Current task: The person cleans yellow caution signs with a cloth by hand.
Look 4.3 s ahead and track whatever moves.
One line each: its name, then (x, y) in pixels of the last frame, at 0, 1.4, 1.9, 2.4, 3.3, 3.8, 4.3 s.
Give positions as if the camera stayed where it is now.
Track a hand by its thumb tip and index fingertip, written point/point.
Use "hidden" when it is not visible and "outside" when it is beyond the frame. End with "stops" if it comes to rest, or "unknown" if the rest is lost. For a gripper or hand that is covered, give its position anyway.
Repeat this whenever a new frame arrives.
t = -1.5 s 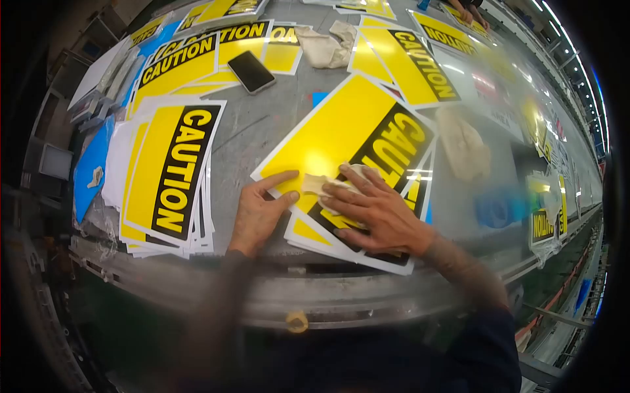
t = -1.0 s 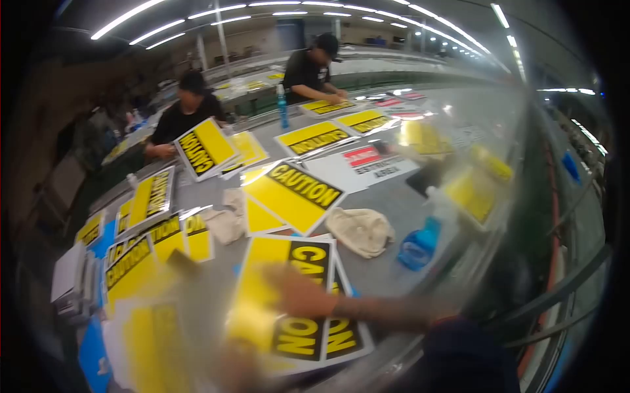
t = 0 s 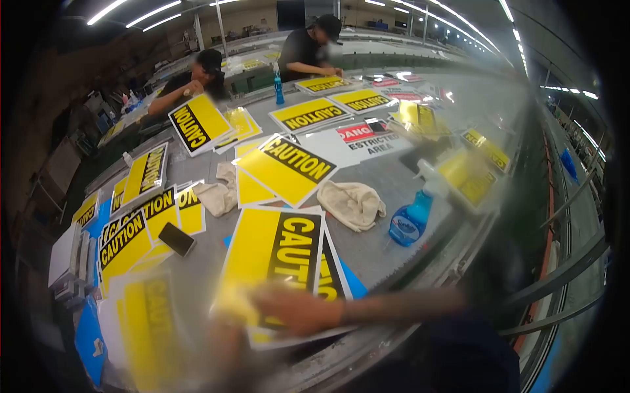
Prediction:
yellow caution sign: (273, 268) hidden hidden hidden (144, 318) (149, 331) (149, 331)
small off-white cloth: (251, 298) hidden hidden hidden (351, 263) (320, 242) (259, 309)

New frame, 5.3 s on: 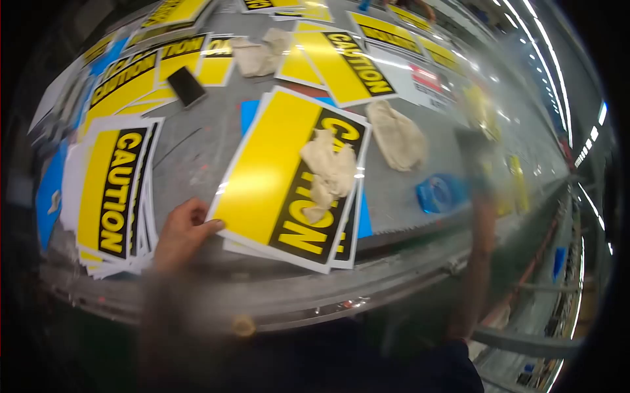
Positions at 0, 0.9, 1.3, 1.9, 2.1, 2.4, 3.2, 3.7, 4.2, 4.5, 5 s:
yellow caution sign: (288, 177) (290, 177) (293, 173) (293, 173) (293, 173) (293, 173) (297, 174) stops
small off-white cloth: (329, 171) (329, 171) (329, 161) (266, 188) (282, 199) (280, 203) (330, 137) (271, 176) (252, 203) (278, 168) (272, 178)
blue spray bottle: (448, 194) (426, 204) (426, 208) (445, 201) (448, 194) stops
left hand: (218, 225)/(210, 219) (213, 206)/(216, 209) (328, 224)/(340, 187) (263, 214)/(270, 179) (258, 231)/(260, 186) (206, 229)/(201, 214) (217, 224)/(221, 207) (221, 221)/(223, 200) (220, 222)/(226, 203) stops
right hand: (466, 186)/(483, 166) (400, 171)/(400, 144) (390, 210)/(388, 178) (453, 159)/(459, 140) (472, 161)/(478, 148) (480, 193)/(481, 187) (324, 158)/(324, 127) (277, 196)/(258, 168) (258, 219)/(238, 193) (277, 185)/(262, 161) (274, 205)/(253, 184)

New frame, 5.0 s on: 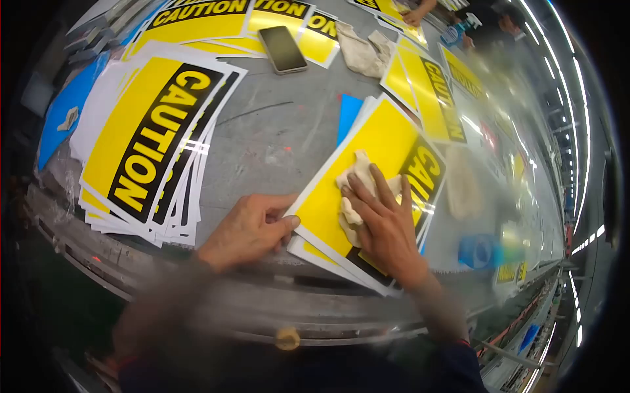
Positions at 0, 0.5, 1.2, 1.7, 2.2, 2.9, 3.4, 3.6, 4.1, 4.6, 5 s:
small off-white cloth: (359, 189) (358, 191) (361, 186) (360, 191) (408, 208) (397, 206) (392, 207) (392, 207) (393, 207) (390, 204) (392, 200)
left hand: (294, 222)/(304, 203) (294, 223)/(301, 200) (293, 222)/(303, 200) (294, 222)/(303, 198) (296, 227)/(300, 192) (291, 231)/(290, 216) (295, 230)/(283, 216) (295, 226)/(285, 216) (314, 222)/(296, 203) (315, 235)/(305, 198) (319, 229)/(301, 193)
right hand: (357, 219)/(345, 191) (353, 215)/(345, 183) (364, 207)/(349, 182) (362, 212)/(346, 188) (406, 217)/(408, 193) (388, 231)/(394, 199) stops

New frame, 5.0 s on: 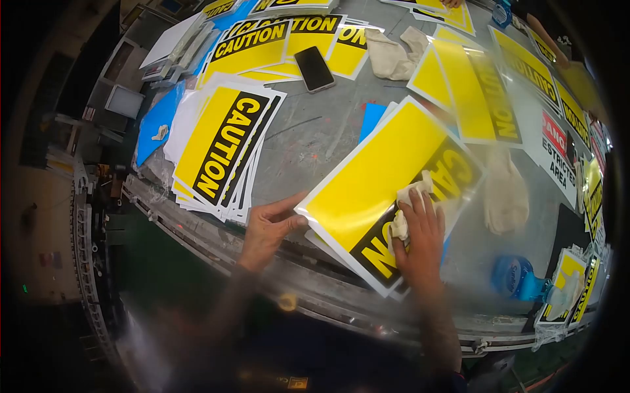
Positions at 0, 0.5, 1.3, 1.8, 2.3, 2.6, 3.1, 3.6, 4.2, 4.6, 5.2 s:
yellow caution sign: (392, 194) (393, 192) (399, 192) (413, 191) (385, 195) (441, 108) (505, 85) (482, 95) (479, 95) stops
small off-white cloth: (411, 204) (410, 207) (411, 205) (417, 208) (462, 226) (470, 218) (463, 220) stops
left hand: (309, 220)/(307, 193) (306, 217)/(313, 192) (317, 211)/(313, 187) (350, 219)/(349, 183) (299, 208)/(302, 170) (344, 130)/(340, 85) (458, 97)/(455, 72) (455, 103)/(459, 81) (452, 105)/(456, 87) stops
right hand: (397, 236)/(401, 202) (401, 237)/(402, 202) (399, 238)/(398, 204) (402, 235)/(403, 203) (471, 216)/(475, 211) (477, 208)/(478, 205) (467, 207)/(469, 205) stops

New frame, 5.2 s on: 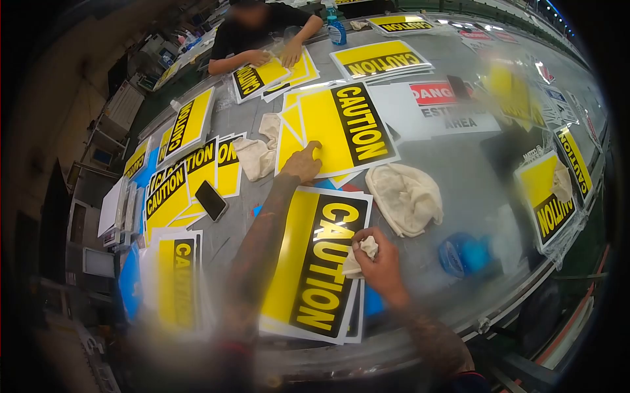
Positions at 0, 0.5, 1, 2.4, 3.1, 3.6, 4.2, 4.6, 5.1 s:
small off-white cloth: (360, 255) (361, 255) (374, 238) (274, 223) (288, 217) (315, 231) (315, 315) (298, 272) (335, 203)
left hand: (317, 162)/(316, 144) (319, 162)/(313, 144) (244, 185)/(231, 167) (274, 318)/(250, 294) (253, 315)/(245, 293) (260, 312)/(253, 294) (260, 310)/(248, 286) stops
right hand: (355, 245)/(358, 240) (354, 245)/(357, 239) (388, 225)/(381, 219) (284, 258)/(269, 237) (294, 247)/(278, 223) (325, 245)/(306, 218) (334, 336)/(300, 312) (308, 293)/(289, 266) (337, 225)/(335, 195)

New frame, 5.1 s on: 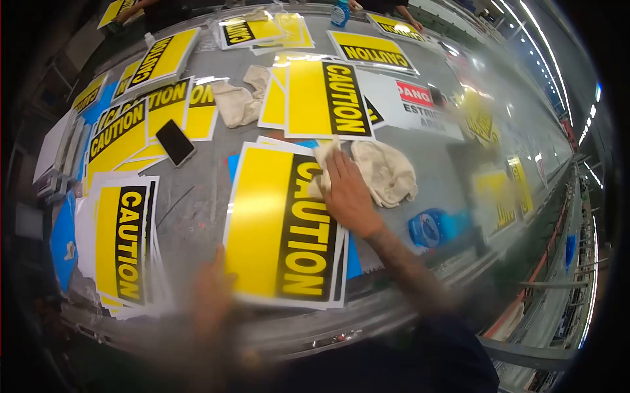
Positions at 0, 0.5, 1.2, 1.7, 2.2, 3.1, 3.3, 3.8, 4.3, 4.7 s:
small off-white cloth: (329, 162) (294, 200) (275, 264) (323, 169) (329, 321) (272, 237) (295, 166) (286, 214) (288, 214) (289, 153)
right hand: (326, 184)/(331, 154) (295, 214)/(289, 184) (285, 283)/(261, 254) (331, 194)/(318, 165) (334, 302)/(318, 294) (269, 255)/(259, 219) (285, 190)/(283, 162) (271, 239)/(268, 204) (273, 241)/(279, 199) (279, 168)/(287, 141)

